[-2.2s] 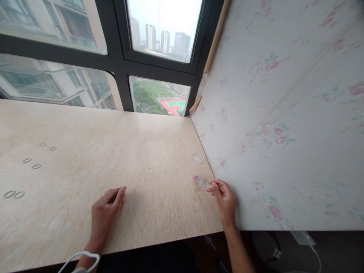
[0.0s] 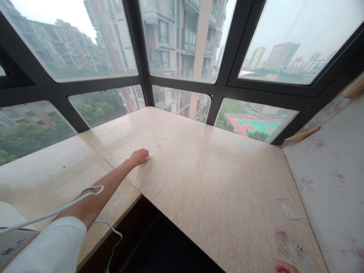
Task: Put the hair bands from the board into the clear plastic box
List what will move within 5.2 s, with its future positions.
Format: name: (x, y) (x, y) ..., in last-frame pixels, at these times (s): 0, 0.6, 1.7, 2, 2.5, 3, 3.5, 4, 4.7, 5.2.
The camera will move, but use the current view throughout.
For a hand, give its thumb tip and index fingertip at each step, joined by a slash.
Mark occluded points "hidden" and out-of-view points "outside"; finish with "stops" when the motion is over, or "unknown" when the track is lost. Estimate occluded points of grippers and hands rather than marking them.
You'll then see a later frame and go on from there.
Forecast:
thin dark hair band: (148, 157) (170, 154) hidden hidden hidden hidden hidden hidden hidden hidden
thin dark hair band: (151, 158) (151, 158) (151, 158) (151, 158) (151, 158) (151, 158) (152, 158) (159, 160) (168, 150) (168, 150)
left hand: (148, 158)/(147, 159) (171, 152)/(169, 152) (306, 248)/(311, 252) (261, 217)/(263, 221) (199, 204)/(202, 206) (180, 206)/(187, 207) (180, 213)/(188, 211) (182, 214)/(186, 214) (181, 214)/(186, 215) (181, 215)/(183, 217)

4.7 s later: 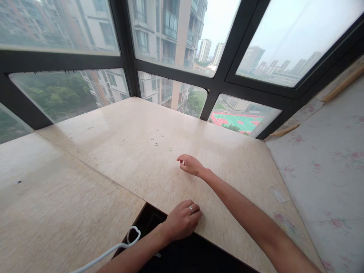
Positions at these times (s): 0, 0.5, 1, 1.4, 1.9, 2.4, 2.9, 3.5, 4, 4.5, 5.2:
thin dark hair band: (170, 149) (169, 149) (179, 154) (186, 160) (188, 157) (204, 158) (226, 164) (262, 183) (301, 213) (331, 235) (312, 228)
left hand: (197, 217)/(202, 218) (197, 218)/(199, 220) (197, 217)/(200, 218) (197, 218)/(202, 218) (197, 217)/(202, 217) (189, 201)/(197, 200) (188, 200)/(196, 201) (190, 203)/(196, 206) (193, 210)/(195, 207) (194, 215)/(195, 210) (194, 214)/(196, 211)
right hand: (182, 164)/(177, 162) (172, 150)/(169, 151) (181, 153)/(181, 155) (190, 159)/(190, 162) (192, 159)/(188, 158) (206, 156)/(204, 156) (228, 165)/(224, 162) (260, 185)/(256, 181) (300, 215)/(296, 212) (333, 237)/(328, 236) (312, 231)/(304, 228)

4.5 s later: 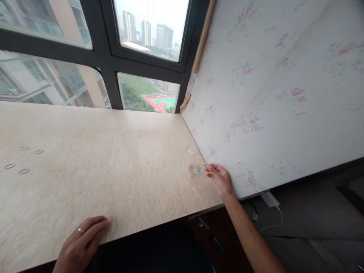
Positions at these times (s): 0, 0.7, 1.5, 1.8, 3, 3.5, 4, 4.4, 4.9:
thin dark hair band: (24, 171) (24, 171) (24, 171) (24, 171) (24, 171) (19, 175) (54, 166) (131, 151) (182, 156)
left hand: (104, 232)/(109, 223) (105, 230)/(111, 223) (105, 229)/(111, 224) (104, 228)/(110, 224) (14, 180)/(14, 174) (12, 180)/(20, 182) (50, 164)/(55, 167) (129, 149)/(128, 152) (182, 156)/(180, 158)
right hand: (208, 167)/(208, 166) (203, 168)/(202, 168) (205, 168)/(202, 168) (197, 180)/(193, 179) unknown

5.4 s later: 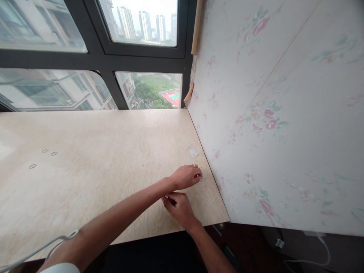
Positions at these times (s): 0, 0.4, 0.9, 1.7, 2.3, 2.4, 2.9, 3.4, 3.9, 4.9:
thin dark hair band: (54, 153) (54, 153) (54, 153) (54, 153) (56, 157) (56, 158) (75, 160) (108, 160) (127, 171) (202, 179)
left hand: (200, 178)/(200, 179) (196, 174)/(198, 176) (151, 183)/(137, 190) (87, 220)/(91, 232) (98, 216)/(99, 225) (98, 214)/(97, 225) (96, 215)/(90, 228) (95, 215)/(86, 229) (99, 217)/(90, 230) (103, 216)/(97, 226)
right hand: (164, 197)/(169, 208) (165, 197)/(167, 207) (166, 197)/(162, 197) (55, 164)/(76, 172) (50, 162)/(55, 158) (51, 163)/(56, 160) (71, 161)/(73, 160) (102, 159)/(106, 163) (124, 166)/(127, 171) (202, 177)/(202, 184)

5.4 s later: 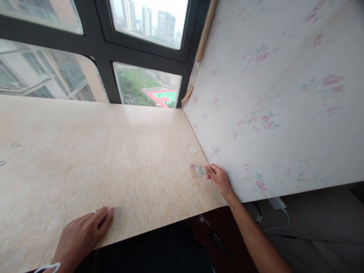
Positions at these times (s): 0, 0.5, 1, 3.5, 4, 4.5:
thin dark hair band: (2, 164) (2, 164) (2, 164) outside (6, 185) (68, 156)
left hand: (111, 213)/(101, 224) (111, 213)/(101, 224) (111, 211)/(102, 224) outside outside (67, 161)/(70, 157)

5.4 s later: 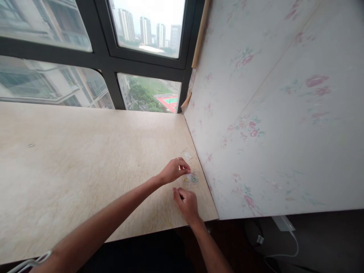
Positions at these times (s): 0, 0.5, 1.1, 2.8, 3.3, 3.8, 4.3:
thin olive hair band: (32, 145) (32, 145) (32, 145) (38, 151) (54, 154) (93, 176) (152, 181)
left hand: (190, 171)/(189, 172) (191, 169)/(194, 170) (132, 199)/(139, 199) unknown
right hand: (174, 188)/(175, 201) (175, 189)/(176, 201) (168, 187)/(168, 200) (34, 156)/(38, 152) (50, 156)/(50, 156) (90, 169)/(95, 176) (157, 181)/(154, 188)

